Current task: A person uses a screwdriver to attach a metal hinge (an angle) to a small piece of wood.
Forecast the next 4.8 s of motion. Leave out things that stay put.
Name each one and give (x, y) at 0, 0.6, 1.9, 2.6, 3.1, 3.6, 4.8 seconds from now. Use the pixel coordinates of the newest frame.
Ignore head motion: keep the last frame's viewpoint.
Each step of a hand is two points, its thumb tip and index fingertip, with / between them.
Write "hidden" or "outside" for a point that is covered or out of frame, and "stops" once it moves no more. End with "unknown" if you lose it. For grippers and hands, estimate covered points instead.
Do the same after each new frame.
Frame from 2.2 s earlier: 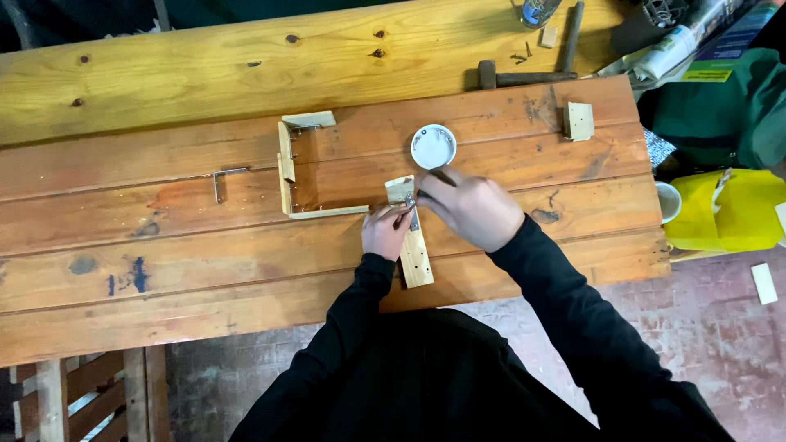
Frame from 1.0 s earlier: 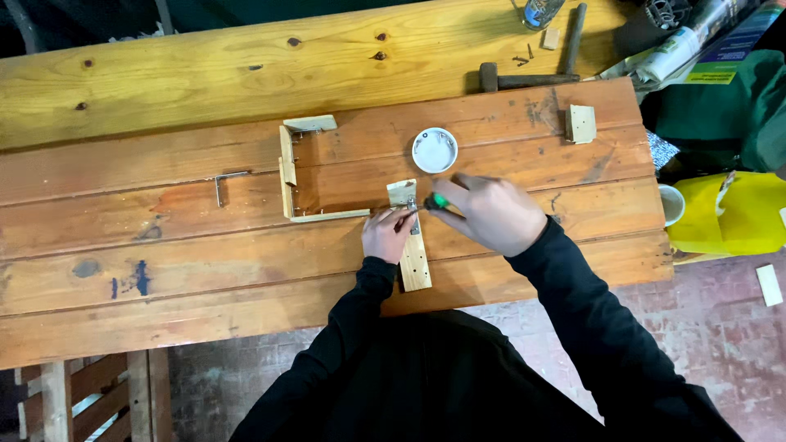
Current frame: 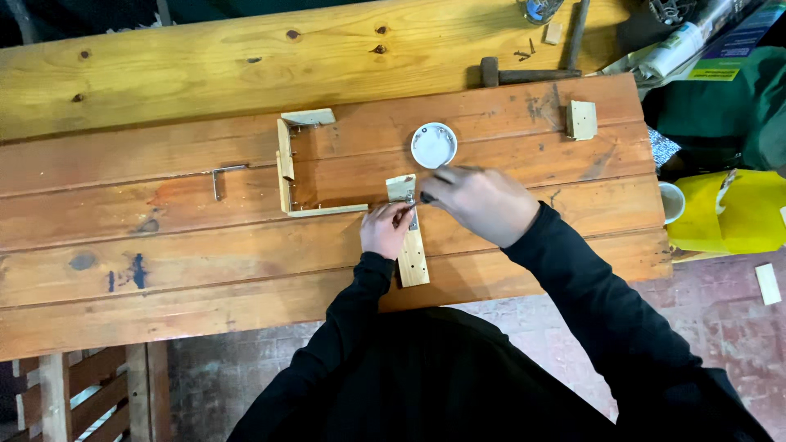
green and black screwdriver: (425, 199) (436, 190) (424, 192) (438, 188) (424, 193) (491, 197) (501, 223)
left hand: (412, 213)/(409, 208) (411, 214)/(408, 207) (411, 213)/(407, 207) (413, 213)/(408, 208) (411, 212)/(407, 206) (412, 214)/(408, 206) (404, 275)/(385, 250)
right hand: (430, 199)/(439, 197) (422, 188)/(460, 186) (429, 198)/(427, 180) (418, 199)/(459, 186) (417, 203)/(429, 176) (499, 197)/(513, 189) (435, 207)/(441, 197)

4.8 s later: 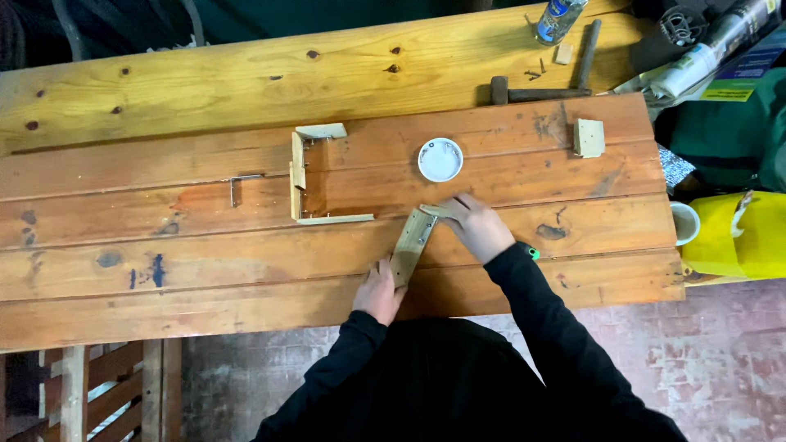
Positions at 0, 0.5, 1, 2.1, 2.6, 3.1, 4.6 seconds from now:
L-shaped joined wooden slats: (415, 238) (423, 241) (386, 131) (383, 121) stops
small drilled wooden piece: (591, 136) (591, 136) (591, 136) (591, 136) (591, 136) (591, 136) (460, 201)
left hand: (406, 286)/(390, 260) (381, 286)/(382, 275) (322, 161)/(321, 154) (330, 123)/(335, 120) (335, 119)/(341, 121) (341, 131)/(343, 120) (425, 246)/(419, 220)
right hand: (438, 220)/(445, 210) (460, 246)/(465, 238) (419, 168)/(428, 161) (411, 154)/(420, 149) (410, 154)/(417, 149) (411, 154)/(418, 147) (474, 213)/(475, 209)

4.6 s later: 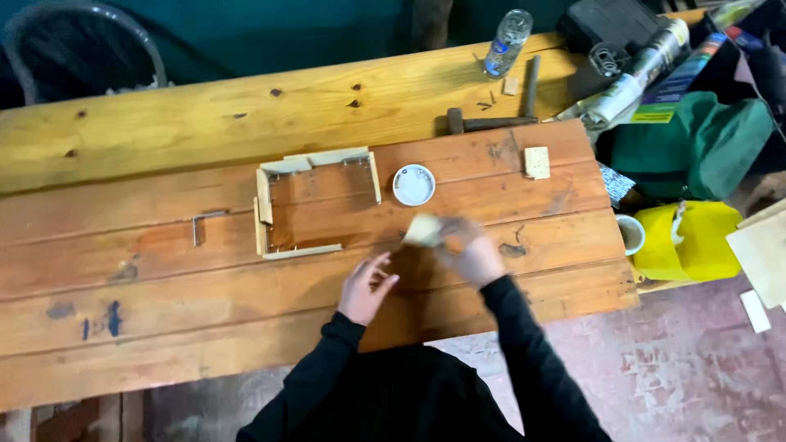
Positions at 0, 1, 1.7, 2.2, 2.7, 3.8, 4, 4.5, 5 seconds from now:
small drilled wooden piece: (424, 231) hidden (360, 275) (382, 270) stops
metal angle bracket: (200, 217) (200, 217) (240, 220) (381, 278) (375, 269) (380, 261) stops
left hand: (394, 277)/(386, 252) (239, 262)/(234, 264) (226, 243)/(221, 234) (374, 286)/(375, 273) (373, 279)/(365, 268) (379, 270)/(372, 254) stops
right hand: (439, 241)/(439, 237) (265, 249)/(275, 237) (253, 212)/(252, 206) (392, 278)/(393, 267) (386, 274)/(390, 265) (385, 266)/(383, 257) stops

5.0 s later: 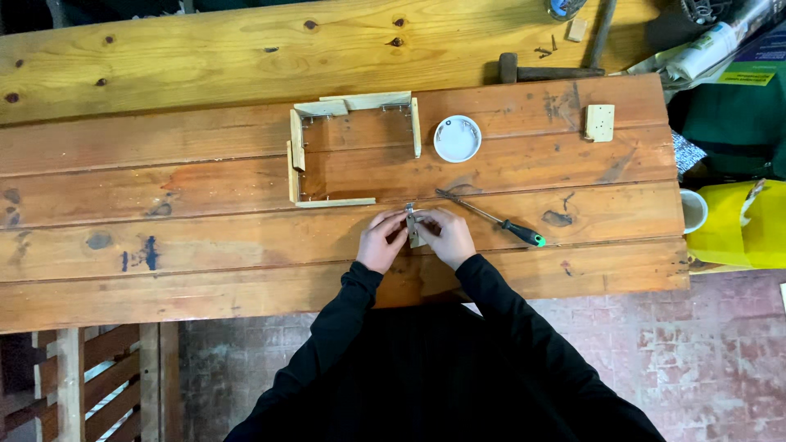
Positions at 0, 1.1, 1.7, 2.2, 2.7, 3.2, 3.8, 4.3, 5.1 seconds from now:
green and black screwdriver: (499, 221) (499, 221) (499, 221) (499, 221) (499, 221) (499, 221) (512, 213) (442, 218) (420, 207)
small drilled wooden piece: (419, 231) (420, 227) (420, 226) (421, 224) (423, 221) (423, 210) (422, 216) stops
metal angle bracket: (410, 220) (410, 216) (412, 217) (412, 216) (413, 215) (412, 203) stops
left hand: (406, 229)/(407, 212) (411, 232)/(406, 217) (410, 228)/(410, 219) (408, 228)/(411, 218) (411, 240)/(412, 229) (413, 226)/(411, 220) stops
right hand: (417, 225)/(414, 217) (440, 139)/(440, 138) (425, 232)/(425, 231) (417, 232)/(420, 231) (419, 231)/(420, 233) (419, 222)/(420, 221) (522, 228)/(540, 211) (437, 214)/(448, 201) (405, 210)/(422, 197)

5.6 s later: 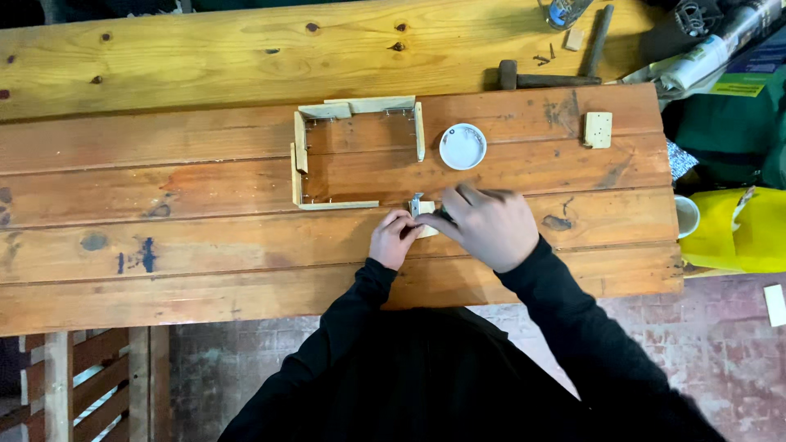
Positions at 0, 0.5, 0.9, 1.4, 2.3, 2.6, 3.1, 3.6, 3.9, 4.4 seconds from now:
right hand: (427, 211)/(454, 208) (421, 217)/(461, 213) (426, 226)/(449, 209) (428, 223)/(461, 208) (436, 220)/(430, 225) (445, 217)/(439, 223) (441, 225)/(442, 228) (445, 204)/(455, 222) (447, 212)/(445, 232) (434, 222)/(439, 241)

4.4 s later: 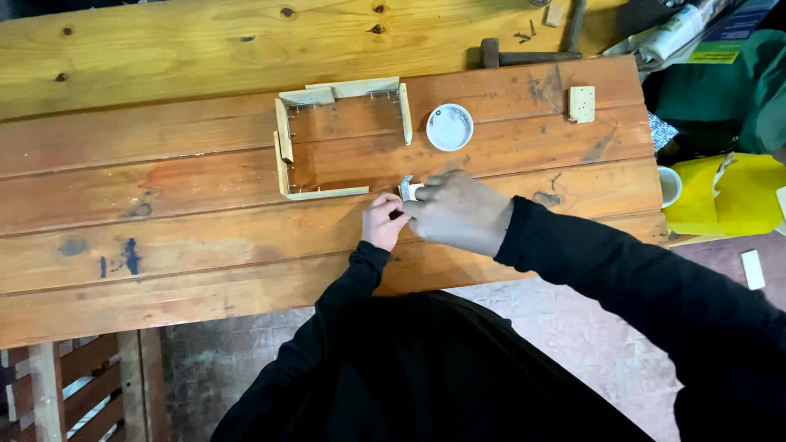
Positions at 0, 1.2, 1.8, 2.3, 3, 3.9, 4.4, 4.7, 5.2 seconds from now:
small drilled wooden piece: (414, 198) (414, 193) (412, 192) (414, 202) (416, 192) (411, 215) (416, 207) stops
right hand: (426, 201)/(433, 220) (438, 190)/(428, 209) (423, 199)/(427, 214) (443, 200)/(438, 209) (435, 196)/(429, 211) (425, 206)/(413, 195) (439, 199)/(432, 212) stops

